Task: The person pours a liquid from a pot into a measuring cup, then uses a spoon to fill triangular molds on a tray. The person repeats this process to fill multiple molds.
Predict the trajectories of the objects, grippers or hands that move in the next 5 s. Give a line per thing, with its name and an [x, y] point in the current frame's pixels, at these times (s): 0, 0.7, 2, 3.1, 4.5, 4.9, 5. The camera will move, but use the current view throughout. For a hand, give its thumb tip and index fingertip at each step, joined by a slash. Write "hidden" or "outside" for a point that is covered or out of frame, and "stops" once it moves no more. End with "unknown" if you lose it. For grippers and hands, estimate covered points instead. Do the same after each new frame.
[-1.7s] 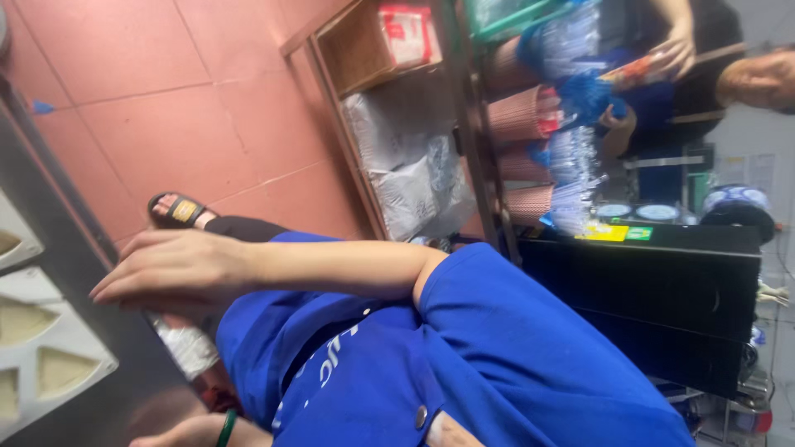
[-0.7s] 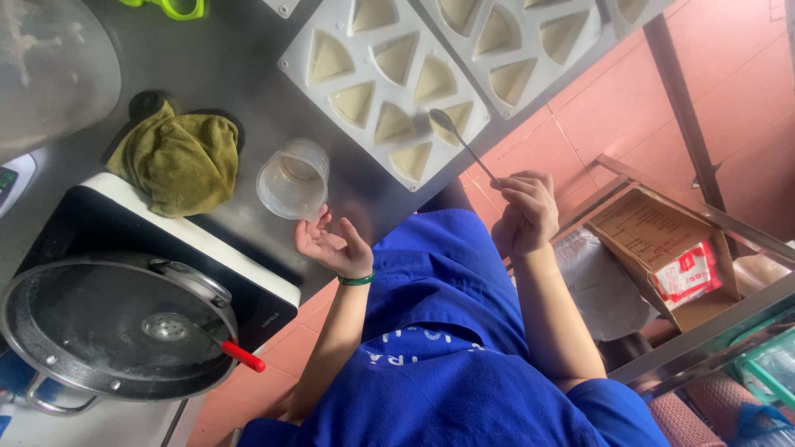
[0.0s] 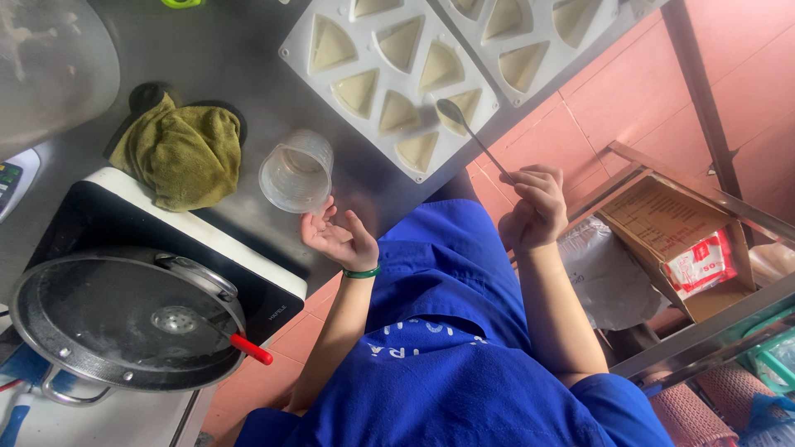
long metal spoon: [473, 137] [474, 129] [534, 74] outside hidden hidden outside
left hand: [347, 211]/[307, 208] [350, 212]/[309, 208] [373, 204]/[336, 193] [377, 182]/[329, 175] [369, 174]/[317, 173] [361, 174]/[310, 178] [357, 171]/[311, 176]
right hand: [525, 197]/[526, 187] [537, 188]/[532, 179] [647, 104]/[623, 109] outside unknown

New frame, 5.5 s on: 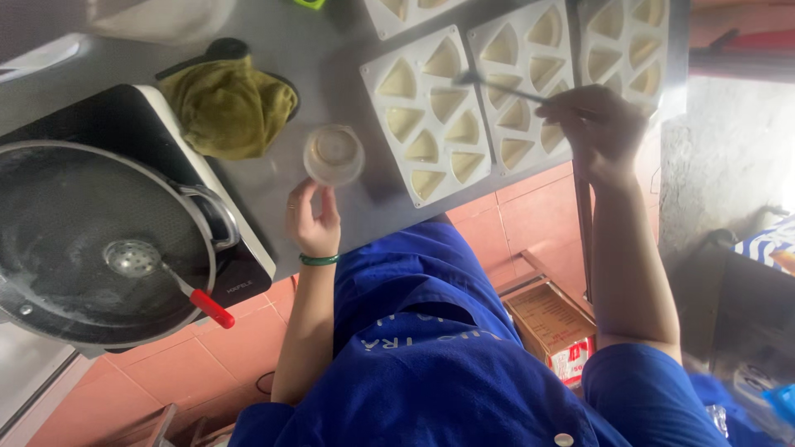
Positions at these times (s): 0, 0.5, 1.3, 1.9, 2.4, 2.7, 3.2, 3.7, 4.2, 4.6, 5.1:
long metal spoon: [507, 89] [507, 116] [531, 124] [529, 125] [542, 119] [541, 123] [542, 125] [536, 119] [531, 115] [522, 102] [539, 114]
clear plastic measuring cup: [333, 155] [424, 129] [467, 120] [469, 115] [469, 117] [464, 116] [465, 116] [466, 118] [463, 118] [460, 119] [456, 117]
left hand: [326, 182]/[316, 178] [381, 168]/[372, 160] [425, 150]/[427, 136] [429, 145]/[434, 133] stops
right hand: [561, 108]/[556, 109] [523, 129]/[526, 131] [500, 147]/[511, 149] [494, 168]/[499, 162] [504, 153]/[519, 146] [504, 159]/[518, 151] [507, 169]/[511, 163] [510, 150]/[521, 148] [509, 148]/[515, 149] [532, 116]/[531, 119] [513, 141]/[525, 140]

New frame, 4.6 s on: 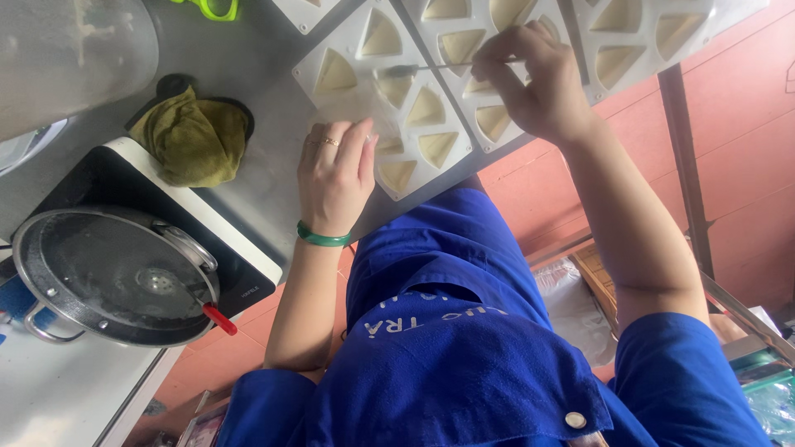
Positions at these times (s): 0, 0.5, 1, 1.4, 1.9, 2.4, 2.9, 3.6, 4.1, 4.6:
long metal spoon: [435, 67] [436, 86] [434, 98] [435, 99] [445, 83] [468, 65] [492, 72] [499, 54] stops
clear plastic measuring cup: [355, 113] [355, 110] [351, 101] [353, 96] [343, 99] [274, 123] [290, 171] [336, 122] stops
two-handled steel pot: [114, 278] [114, 278] [114, 278] [114, 278] [114, 278] [114, 278] [114, 278] [114, 278] [94, 266] [153, 253]
red-handled slotted ladle: [193, 302] [193, 302] [193, 302] [193, 302] [193, 302] [193, 302] [193, 302] [193, 302] [185, 257] [258, 242]
left hand: [372, 135]/[368, 124] [371, 136]/[369, 123] [371, 142]/[379, 123] [370, 149]/[386, 129] [361, 141]/[368, 129] [287, 169]/[268, 167] [304, 195]/[286, 203] [55, 324]/[41, 328] [45, 274]/[76, 276] [52, 254]/[79, 259]
right hand: [493, 65]/[490, 70] [466, 106]/[475, 103] [465, 120]/[476, 116] [475, 115]/[479, 118] [506, 88]/[502, 90] [547, 70]/[534, 70] [533, 99]/[537, 95] [241, 319]/[230, 283] [215, 229]/[224, 222] [282, 213]/[291, 218]

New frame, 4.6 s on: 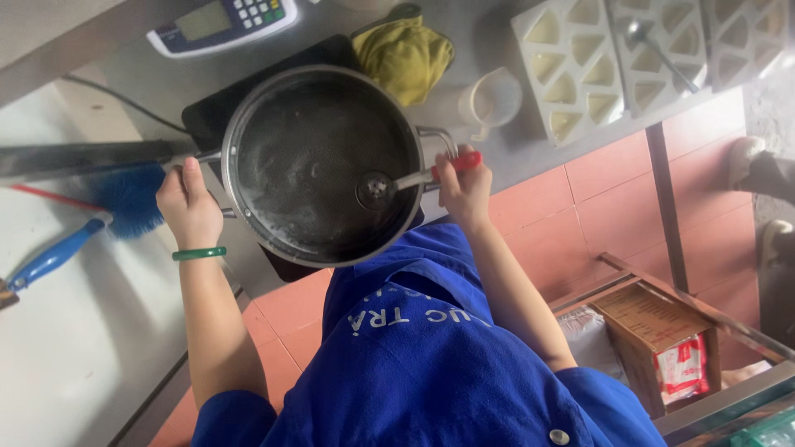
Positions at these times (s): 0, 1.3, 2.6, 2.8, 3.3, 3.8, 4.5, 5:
two-handled steel pot: [324, 166] [422, 146] [422, 143] [421, 143] [420, 143] [416, 143] [412, 143] [410, 139]
red-handled slotted ladle: [420, 178] [504, 196] [509, 193] stops
left hand: [191, 159]/[201, 177] [288, 81]/[277, 112] [289, 67]/[275, 98] [288, 65]/[274, 95] [290, 63]/[279, 88] [287, 59]/[269, 91] stops
right hand: [441, 158]/[442, 166] [522, 190]/[517, 195] [522, 188]/[518, 196] [523, 188]/[518, 195] [525, 186]/[517, 199] [525, 185]/[517, 198] [524, 184]/[518, 200] [522, 182]/[517, 193]

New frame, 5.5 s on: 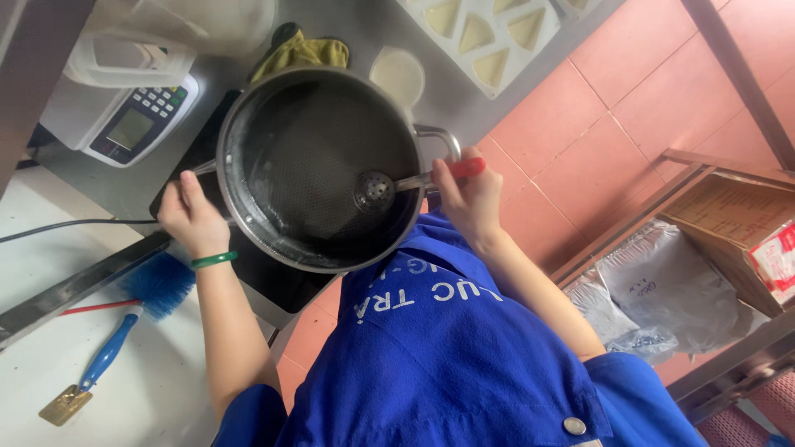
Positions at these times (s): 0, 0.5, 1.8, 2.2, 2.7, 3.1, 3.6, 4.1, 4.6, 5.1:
clear plastic measuring cup: [397, 78] [397, 78] [397, 78] [397, 78] [343, 83] [386, 25] outside outside outside outside
two-handled steel pot: [320, 170] [289, 198] [197, 248] stops
red-handled slotted ladle: [419, 180] [369, 181] [268, 259] stops
left hand: [186, 174]/[200, 196] [174, 237]/[194, 252] [357, 224]/[332, 215] [355, 149]/[337, 149] [352, 153]/[347, 154] [373, 125]/[364, 119] [381, 93]/[372, 93] [384, 89]/[373, 92] [375, 81]/[361, 74] [367, 63]/[351, 62]
right hand: [438, 164]/[445, 170] [375, 159]/[392, 164] [506, 95]/[514, 90] [576, 3]/outside outside outside outside outside outside outside

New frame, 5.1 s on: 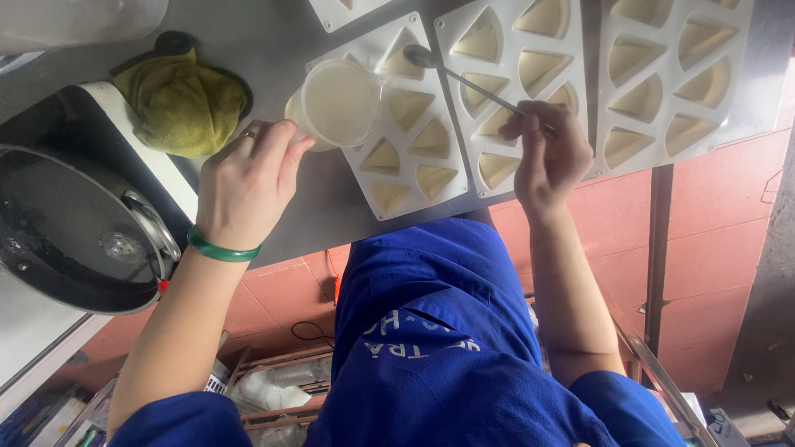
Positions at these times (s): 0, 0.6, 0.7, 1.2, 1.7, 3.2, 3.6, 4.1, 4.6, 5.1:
long metal spoon: [468, 83] [423, 93] [425, 94] [423, 77] [427, 100] [447, 87] [455, 82] [511, 113] [577, 163] [574, 178]
clear plastic measuring cup: [337, 104] [335, 101] [335, 101] [337, 97] [338, 98] [330, 93] [331, 86] [346, 139] [488, 240] [499, 222]
left hand: [307, 141]/[289, 136] [304, 138]/[288, 134] [305, 138]/[288, 134] [305, 135]/[288, 131] [307, 136]/[289, 133] [301, 132]/[281, 128] [299, 127]/[279, 124] [321, 180]/[306, 175] [455, 267]/[451, 255] [475, 254]/[473, 244]
right hand: [533, 115]/[523, 108] [463, 136]/[458, 134] [463, 138]/[455, 134] [459, 116]/[453, 109] [465, 138]/[457, 136] [493, 130]/[486, 125] [510, 127]/[507, 124] [592, 152]/[577, 144] [653, 194]/[635, 190] [645, 207]/[628, 200]

